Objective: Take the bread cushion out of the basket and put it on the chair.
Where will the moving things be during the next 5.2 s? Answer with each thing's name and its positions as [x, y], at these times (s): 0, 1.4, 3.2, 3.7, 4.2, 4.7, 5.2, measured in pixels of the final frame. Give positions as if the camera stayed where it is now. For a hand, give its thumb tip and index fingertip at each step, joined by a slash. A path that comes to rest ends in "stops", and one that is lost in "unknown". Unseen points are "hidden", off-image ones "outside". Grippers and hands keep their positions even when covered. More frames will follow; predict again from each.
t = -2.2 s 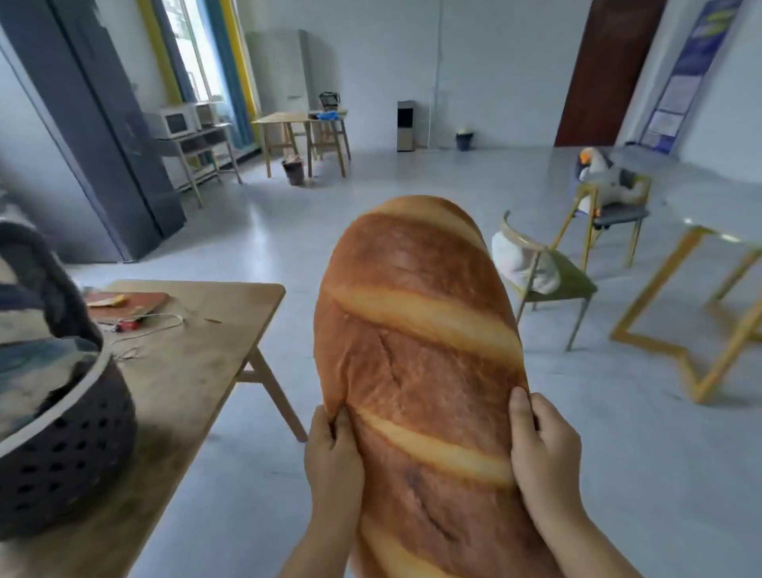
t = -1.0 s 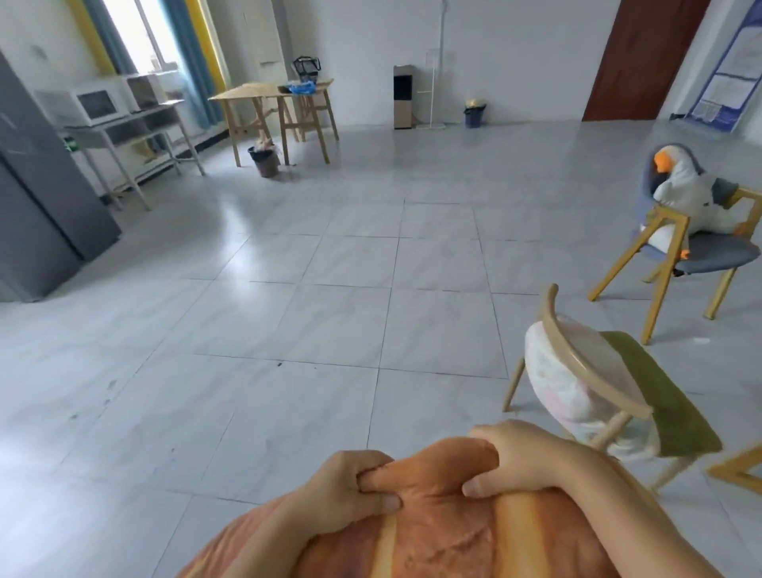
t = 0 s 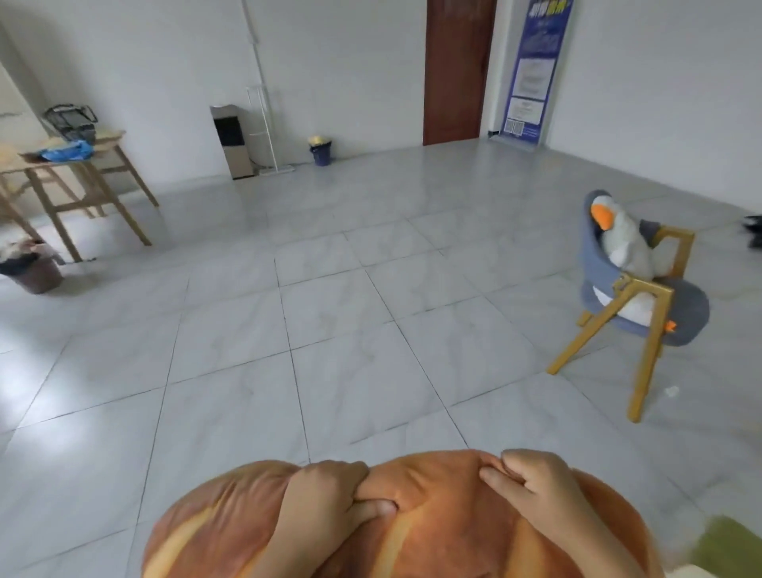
bread-shaped cushion: [411, 542] [495, 163] outside outside outside outside outside
left hand: [403, 498]/[351, 493] [494, 156]/[489, 165] outside unknown
right hand: [479, 473]/[516, 498] [511, 149]/[525, 161] unknown

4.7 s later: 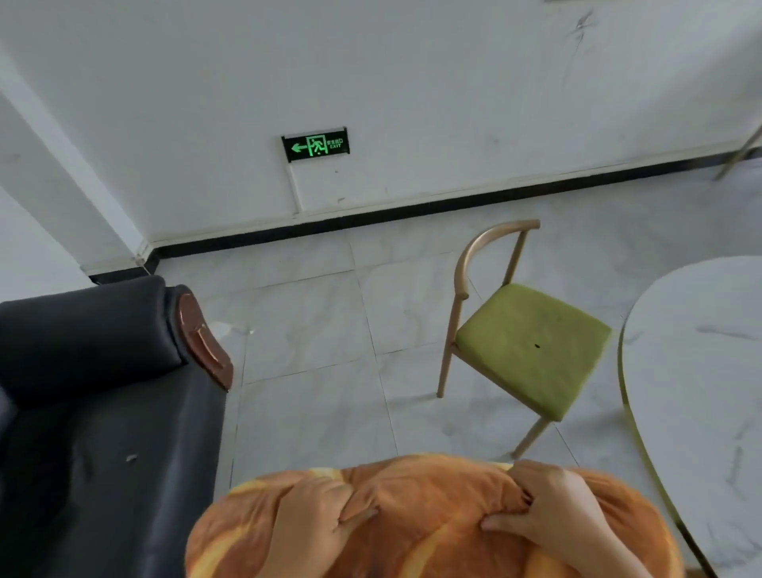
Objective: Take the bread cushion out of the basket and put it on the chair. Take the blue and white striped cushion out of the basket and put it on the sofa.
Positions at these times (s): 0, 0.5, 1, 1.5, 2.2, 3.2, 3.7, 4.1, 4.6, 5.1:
bread-shaped cushion: [431, 542] [472, 316] [499, 304] [527, 272] [517, 290] [518, 292] [518, 290] [517, 286] [514, 296] [509, 288]
left hand: [372, 475]/[351, 499] [438, 279]/[415, 320] [394, 299]/[377, 320] [510, 264]/[501, 287] [501, 280]/[498, 290] [483, 276]/[486, 284] [522, 301]/[493, 300] [513, 304]/[492, 276] [516, 345]/[491, 315] [468, 231]/[460, 234]
right hand: [491, 544]/[514, 503] [502, 283]/[526, 301] [501, 265]/[512, 283] [533, 256]/[532, 246] [534, 282]/[553, 299] [525, 288]/[550, 310] [515, 280]/[538, 265] [517, 273]/[538, 259] [520, 276]/[538, 259] [489, 253]/[502, 244]

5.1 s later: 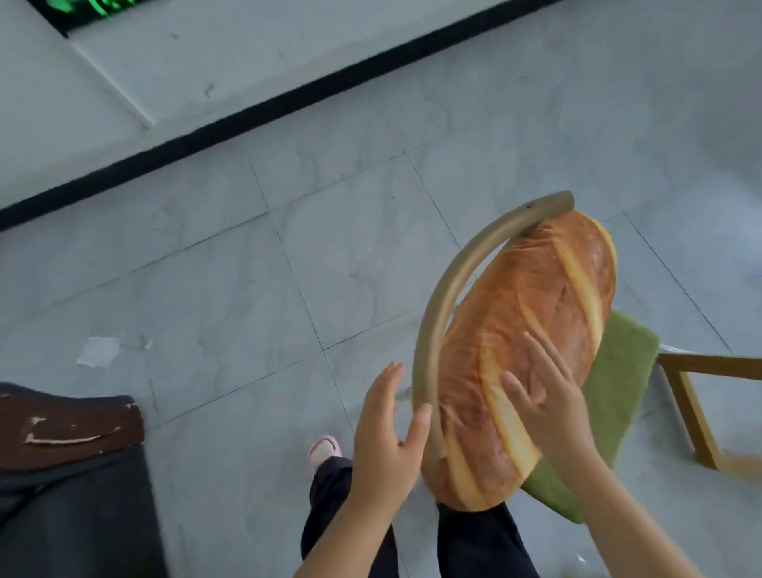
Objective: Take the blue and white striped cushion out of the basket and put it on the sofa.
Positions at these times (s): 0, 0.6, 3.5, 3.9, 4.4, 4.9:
left hand: [441, 410]/[420, 359] [107, 404]/[97, 371] unknown

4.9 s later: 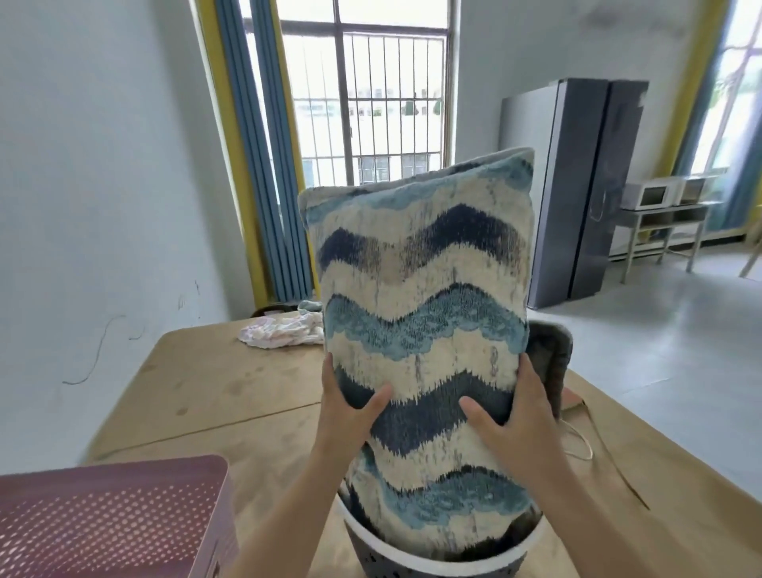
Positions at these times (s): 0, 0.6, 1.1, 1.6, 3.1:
blue and white striped cushion: [426, 358] [418, 335] [426, 360] [430, 356] [316, 399]
left hand: [401, 380]/[335, 344] [371, 354]/[354, 341] [372, 433]/[355, 368] [362, 466]/[329, 427] [231, 361]/[239, 389]
right hand: [451, 399]/[505, 349] [445, 375]/[467, 369] [410, 429]/[486, 347] [438, 391]/[467, 330] [367, 317]/[396, 288]

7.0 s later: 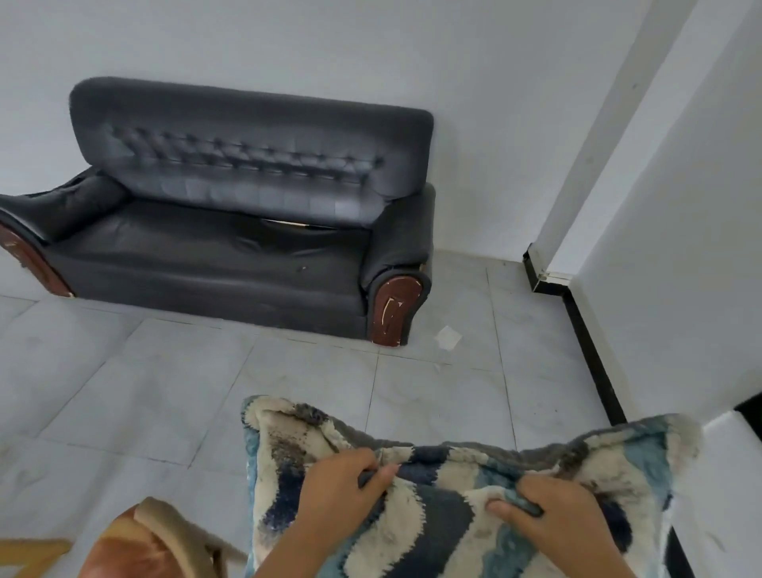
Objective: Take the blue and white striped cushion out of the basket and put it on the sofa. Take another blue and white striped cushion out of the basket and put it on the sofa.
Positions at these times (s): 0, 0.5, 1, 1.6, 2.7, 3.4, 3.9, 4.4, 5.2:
blue and white striped cushion: [452, 524] [324, 270] [282, 199] [310, 176] [319, 206] [324, 225] [324, 229] [324, 229] hidden
left hand: [393, 456]/[366, 487] [294, 256]/[284, 262] [266, 186]/[251, 190] [300, 160]/[291, 174] [302, 210]/[300, 202] [298, 228]/[283, 231] [298, 219]/[297, 211] unknown
right hand: [489, 492]/[533, 515] [336, 235]/[362, 240] [293, 185]/[304, 189] [319, 163]/[331, 172] [327, 207]/[338, 198] [337, 227]/[352, 230] [327, 207]/[341, 224] unknown

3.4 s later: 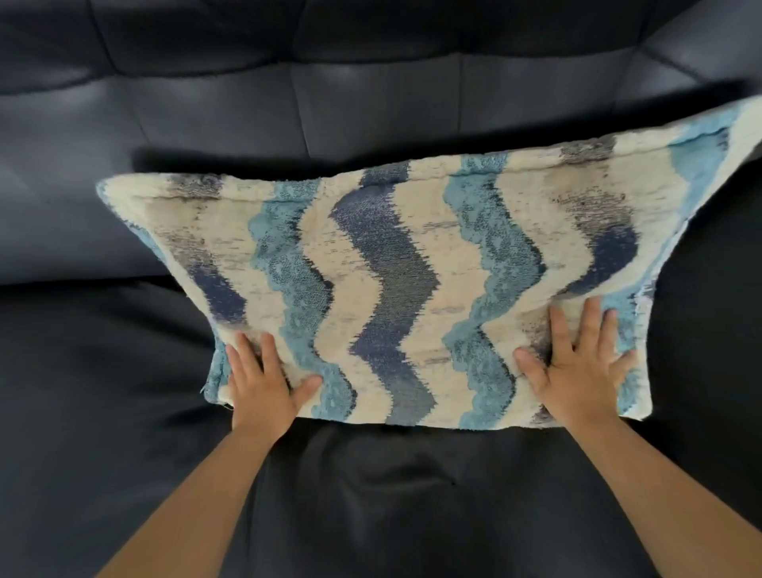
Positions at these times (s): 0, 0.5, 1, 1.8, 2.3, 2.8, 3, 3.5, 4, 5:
left hand: [328, 359]/[259, 332] outside/[352, 482] unknown
right hand: [514, 346]/[550, 299] outside/[653, 486] unknown

